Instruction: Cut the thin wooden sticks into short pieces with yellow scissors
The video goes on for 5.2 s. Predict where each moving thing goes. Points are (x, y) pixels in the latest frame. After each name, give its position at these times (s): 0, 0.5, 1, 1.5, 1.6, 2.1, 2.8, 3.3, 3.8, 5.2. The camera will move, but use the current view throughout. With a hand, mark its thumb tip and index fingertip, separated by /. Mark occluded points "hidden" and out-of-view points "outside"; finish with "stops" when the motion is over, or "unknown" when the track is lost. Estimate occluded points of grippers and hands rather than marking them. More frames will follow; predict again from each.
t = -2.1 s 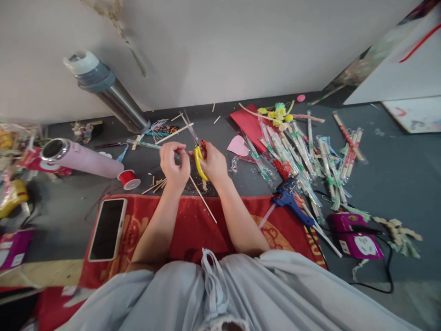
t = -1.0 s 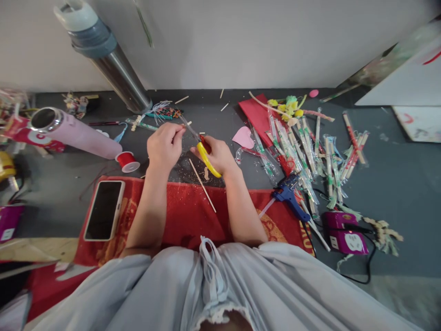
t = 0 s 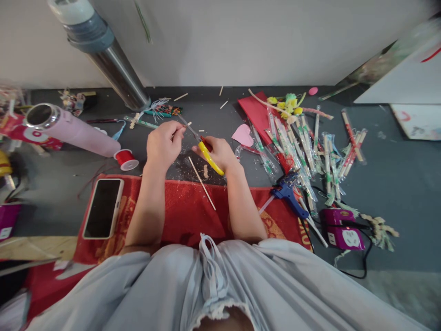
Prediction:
yellow and red handled scissors: (200, 142) (210, 132) (212, 130) (208, 131) (208, 131) (206, 132) (204, 131) (193, 137) (194, 138) (207, 131)
thin wooden stick: (185, 127) (186, 111) (187, 109) (184, 111) (183, 111) (182, 115) (180, 114) (175, 120) (176, 123) (182, 116)
left hand: (183, 130)/(182, 135) (201, 134)/(196, 128) (223, 166)/(209, 124) (221, 164)/(208, 127) (220, 164)/(207, 127) (217, 165)/(206, 129) (201, 141)/(196, 134) (175, 123)/(177, 126) (174, 124)/(177, 130) unknown
right hand: (190, 148)/(205, 154) (199, 132)/(203, 144) (199, 132)/(204, 144) (197, 133)/(202, 145) (196, 134)/(202, 145) (195, 135)/(200, 145) (195, 136)/(204, 144) (184, 141)/(195, 142) (180, 146)/(195, 144) (197, 133)/(200, 145)

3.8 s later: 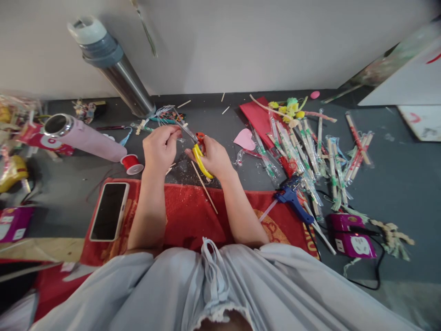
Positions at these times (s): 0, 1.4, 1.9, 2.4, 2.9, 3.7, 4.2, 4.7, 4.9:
yellow and red handled scissors: (196, 143) (209, 136) (203, 138) (203, 137) (196, 140) (197, 141) (197, 141) (196, 141) (199, 139)
thin wooden stick: (179, 129) (185, 122) (180, 126) (181, 124) (179, 127) (179, 129) (182, 130) (181, 128) (190, 123)
right hand: (183, 151)/(198, 148) (199, 138)/(203, 150) (195, 142)/(200, 148) (195, 139)/(204, 144) (188, 146)/(201, 144) (186, 150)/(199, 142) (186, 152)/(200, 143) (186, 148)/(199, 146) (191, 144)/(201, 149)

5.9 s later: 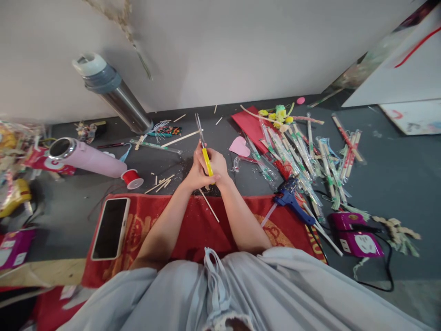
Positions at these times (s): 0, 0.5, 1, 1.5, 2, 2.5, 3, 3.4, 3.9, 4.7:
yellow and red handled scissors: (203, 146) (202, 147) (203, 147) (200, 149) (194, 151) (193, 151) (192, 152) (193, 152) (194, 153) (202, 147)
left hand: (217, 179)/(205, 143) (215, 180)/(204, 144) (205, 164)/(197, 139) (185, 153)/(189, 149) (180, 148)/(181, 148) (176, 148)/(178, 150) (177, 147)/(179, 149) (179, 147)/(181, 147) (179, 146)/(181, 148) (198, 154)/(191, 149)
right hand: (194, 150)/(199, 159) (193, 151)/(198, 158) (195, 150)/(203, 153) (192, 154)/(203, 150) (190, 158)/(200, 152) (185, 162)/(197, 152) (184, 162)/(196, 152) (184, 162)/(195, 152) (184, 161)/(196, 158) (193, 152)/(200, 161)

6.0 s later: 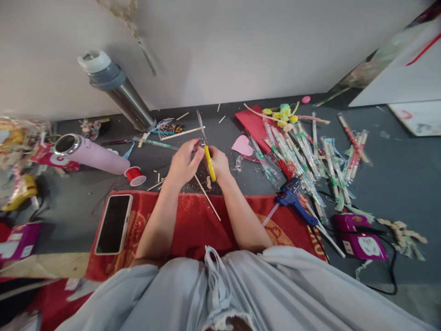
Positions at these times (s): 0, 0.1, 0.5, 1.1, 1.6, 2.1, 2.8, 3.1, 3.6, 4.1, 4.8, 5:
yellow and red handled scissors: (205, 144) (205, 145) (195, 153) (196, 154) (196, 152) stops
thin wooden stick: (183, 133) (182, 134) (184, 140) (183, 143) stops
left hand: (202, 151)/(202, 143) (194, 145)/(195, 147) (182, 143)/(185, 145) (182, 145)/(184, 148) (181, 147)/(181, 158) (180, 148)/(180, 157) (179, 147)/(179, 157) (180, 149)/(180, 162) (182, 147)/(180, 162) (182, 147)/(181, 154) (182, 144)/(183, 159) (183, 144)/(183, 158)
right hand: (197, 148)/(202, 156) (195, 149)/(203, 157) (189, 159)/(199, 162) stops

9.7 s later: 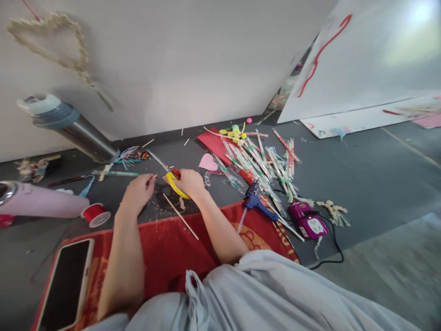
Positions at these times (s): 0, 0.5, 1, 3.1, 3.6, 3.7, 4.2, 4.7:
yellow and red handled scissors: (169, 173) (176, 170) (179, 167) (153, 161) stops
thin wooden stick: (152, 178) (160, 181) (165, 180) (149, 185) stops
left hand: (155, 180)/(157, 180) (171, 178)/(169, 188) (180, 177)/(175, 182) (154, 171)/(155, 172) (154, 171)/(156, 172) (153, 169)/(154, 171) (148, 169)/(150, 171) (149, 168)/(150, 174)
right hand: (161, 177)/(177, 179) (172, 176)/(186, 177) (177, 176)/(186, 171) unknown

